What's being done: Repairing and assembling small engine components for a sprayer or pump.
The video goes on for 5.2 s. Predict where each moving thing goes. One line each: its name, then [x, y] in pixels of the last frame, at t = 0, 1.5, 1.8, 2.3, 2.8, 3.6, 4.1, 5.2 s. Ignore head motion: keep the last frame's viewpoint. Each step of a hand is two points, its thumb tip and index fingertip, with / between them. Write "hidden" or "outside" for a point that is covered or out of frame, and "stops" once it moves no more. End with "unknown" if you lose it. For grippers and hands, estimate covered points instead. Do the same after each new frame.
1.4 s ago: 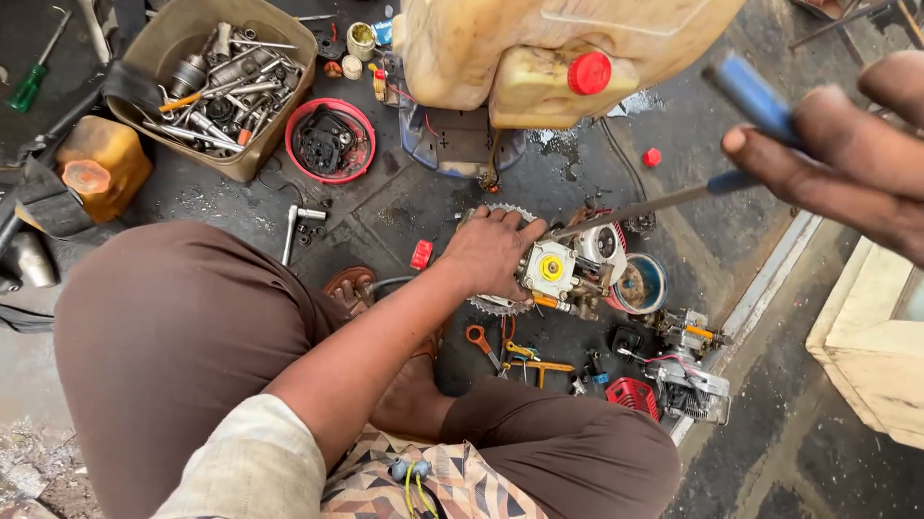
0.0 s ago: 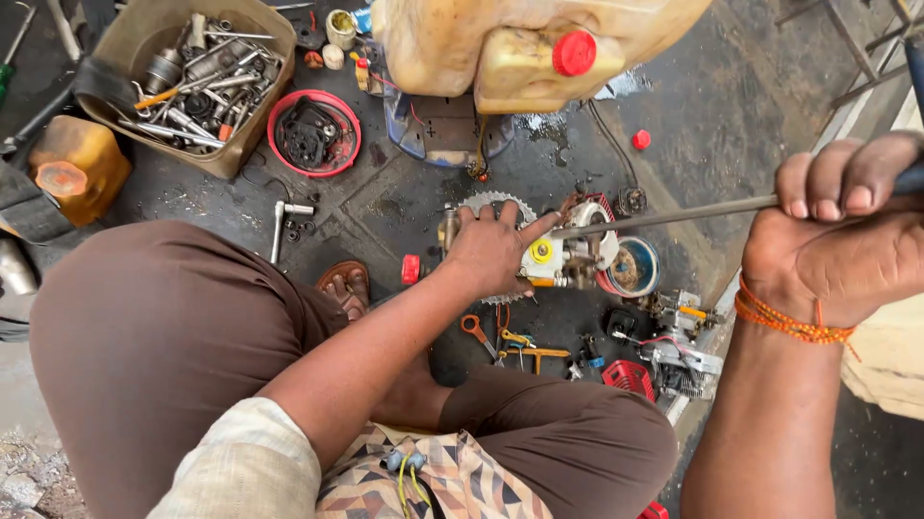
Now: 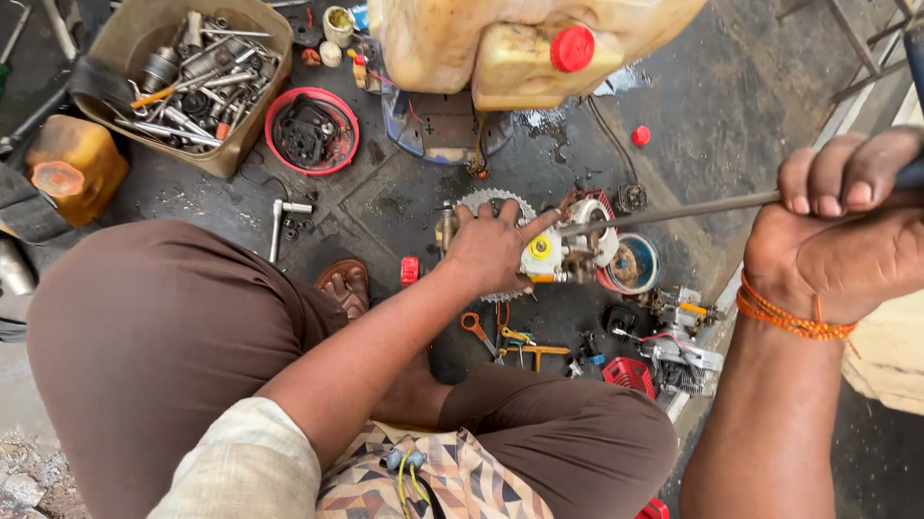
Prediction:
blue-handled T wrench: [748, 200] [745, 193] [744, 200] [728, 193] [719, 189] [731, 219] [783, 229] [685, 260]
left hand: [525, 297]/[554, 211] [527, 295]/[557, 210] [525, 295]/[560, 212] [526, 299]/[560, 222] [521, 298]/[558, 225] [531, 304]/[559, 225] [533, 305]/[540, 201] [525, 285]/[510, 202]
right hand: [916, 196]/[875, 219] [798, 168]/[813, 161] [804, 163]/[820, 156] unknown

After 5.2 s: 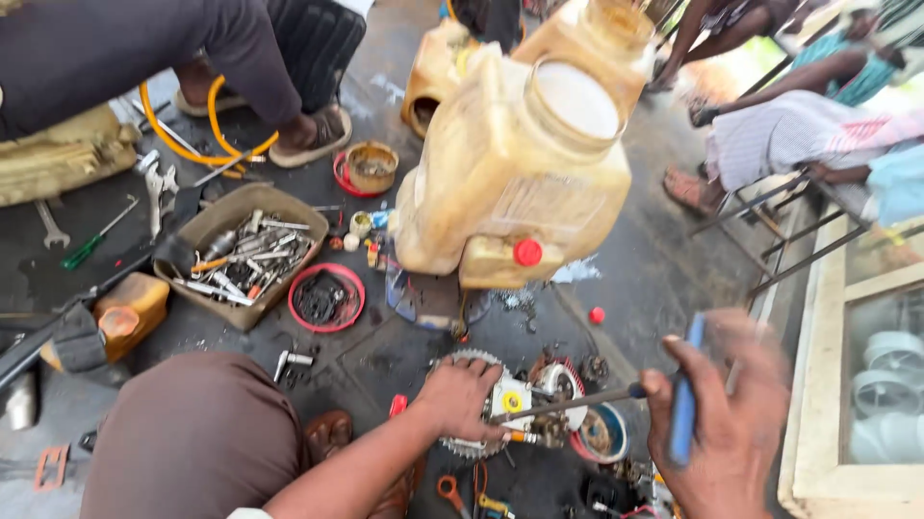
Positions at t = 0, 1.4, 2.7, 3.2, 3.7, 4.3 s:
blue-handled T wrench: [599, 398] [579, 402] [580, 434] [586, 434] [570, 470] [559, 498]
metal pump assembly with yellow cap: [508, 408] [502, 410] [505, 425] [504, 429] [507, 434] [364, 358]
left hand: [503, 440]/[491, 370] [502, 441]/[486, 377] [496, 461]/[495, 387] [506, 461]/[498, 387] [464, 455]/[510, 376] [382, 383]/[349, 371]
right hand: [649, 338]/[645, 319] [671, 407]/[642, 343] [600, 436]/[606, 403] [602, 421]/[616, 393] unknown

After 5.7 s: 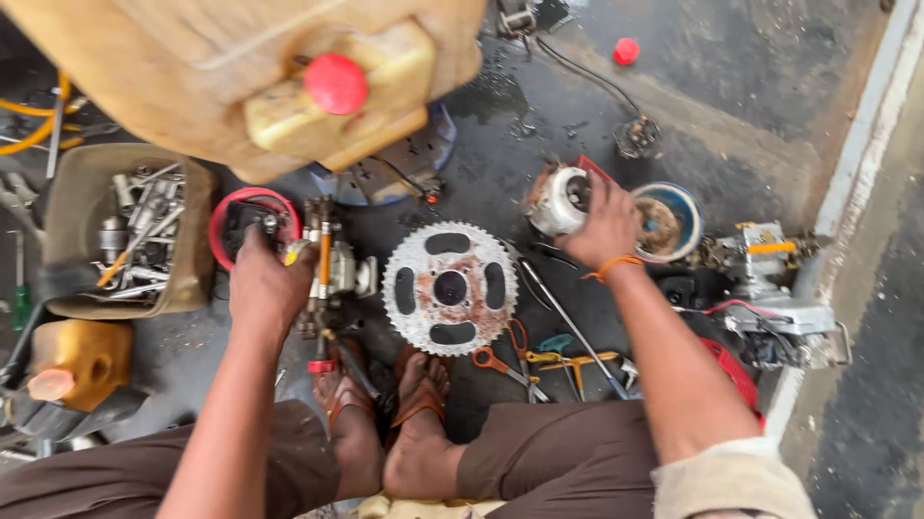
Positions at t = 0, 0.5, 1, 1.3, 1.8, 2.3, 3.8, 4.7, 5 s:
metal pump assembly with yellow cap: [326, 268] [290, 236] stops
small silver engine with red cover: [567, 200] [524, 228] [407, 246] [417, 242] [430, 248] stops
round metal starter pulley: hidden hidden hidden hidden hidden hidden [201, 287] [254, 271] [245, 279]
left hand: [313, 247]/[262, 230] outside/[434, 444] unknown
right hand: [558, 237]/[598, 169] [531, 274]/[570, 210] [453, 294]/[411, 247] [466, 292]/[415, 242] [749, 427]/[786, 417] [720, 506]/outside [254, 332]/[261, 297] [274, 231]/[268, 220] [291, 224]/[296, 224]

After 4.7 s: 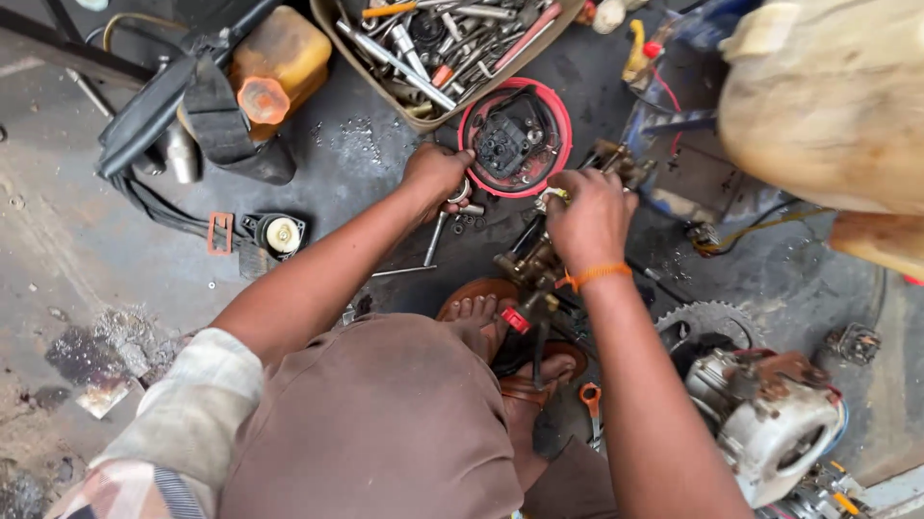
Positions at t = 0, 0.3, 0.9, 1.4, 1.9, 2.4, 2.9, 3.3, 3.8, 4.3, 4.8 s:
round metal starter pulley: [458, 190] [456, 199] [504, 240] [520, 249] [517, 250] [492, 285] [454, 223] [455, 231] [475, 234] stops
left hand: [471, 150]/[466, 180] [462, 157]/[467, 182] [488, 224]/[512, 212] [504, 237]/[527, 224] [510, 236]/[533, 227] [497, 269]/[508, 267] [475, 186]/[465, 205] [461, 201]/[466, 206] [475, 211]/[482, 208] [470, 205]/[479, 218] [472, 203]/[483, 215]
right hand: [550, 202]/[553, 186] [533, 186]/[534, 189] [540, 249]/[560, 233] [541, 240]/[560, 212] [536, 249]/[557, 218] [505, 289]/[520, 278] [557, 230]/[564, 224] [545, 181]/[549, 184] [531, 190]/[541, 188] [548, 182]/[545, 172] [521, 218]/[512, 206]

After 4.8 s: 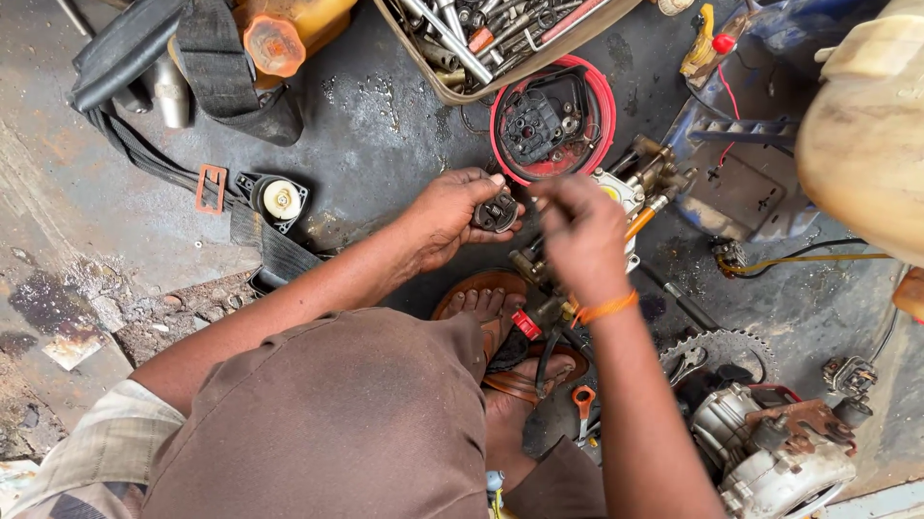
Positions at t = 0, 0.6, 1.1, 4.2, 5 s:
round metal starter pulley: [495, 212] [518, 229] [517, 227] hidden outside
left hand: [498, 178]/[508, 193] [536, 221]/[534, 224] [536, 219]/[542, 222] unknown
right hand: [550, 201]/[543, 186] [541, 231]/[545, 211] [570, 214]/[574, 202] outside unknown

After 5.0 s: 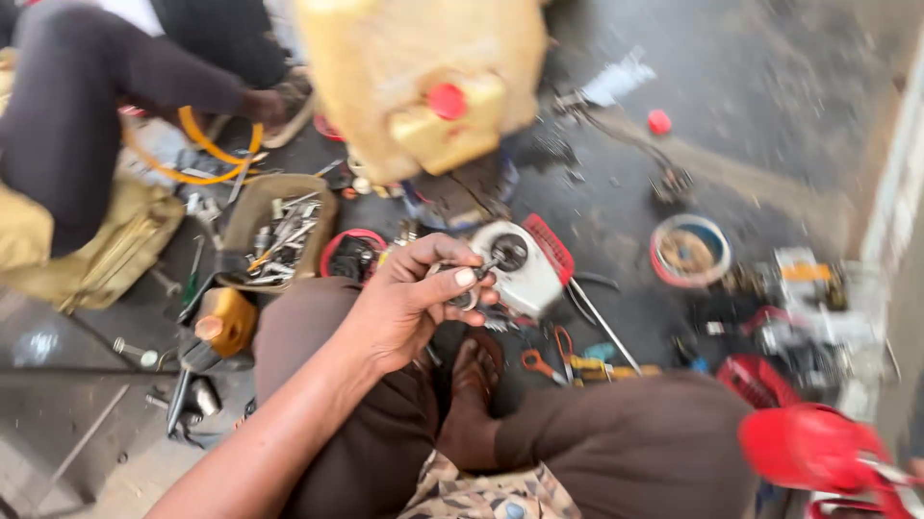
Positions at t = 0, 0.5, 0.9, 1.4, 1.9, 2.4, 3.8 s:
round metal starter pulley: [462, 285] [319, 320] [280, 332] [281, 334] [283, 334] stops
red oil can with long spout: [694, 498] [522, 391] [470, 378] [471, 370] stops
left hand: [467, 274]/[470, 263] [322, 307]/[325, 298] [283, 316]/[288, 310] [287, 315]/[292, 310] [288, 318]/[294, 310] [292, 319]/[298, 313] [297, 322]/[303, 316]

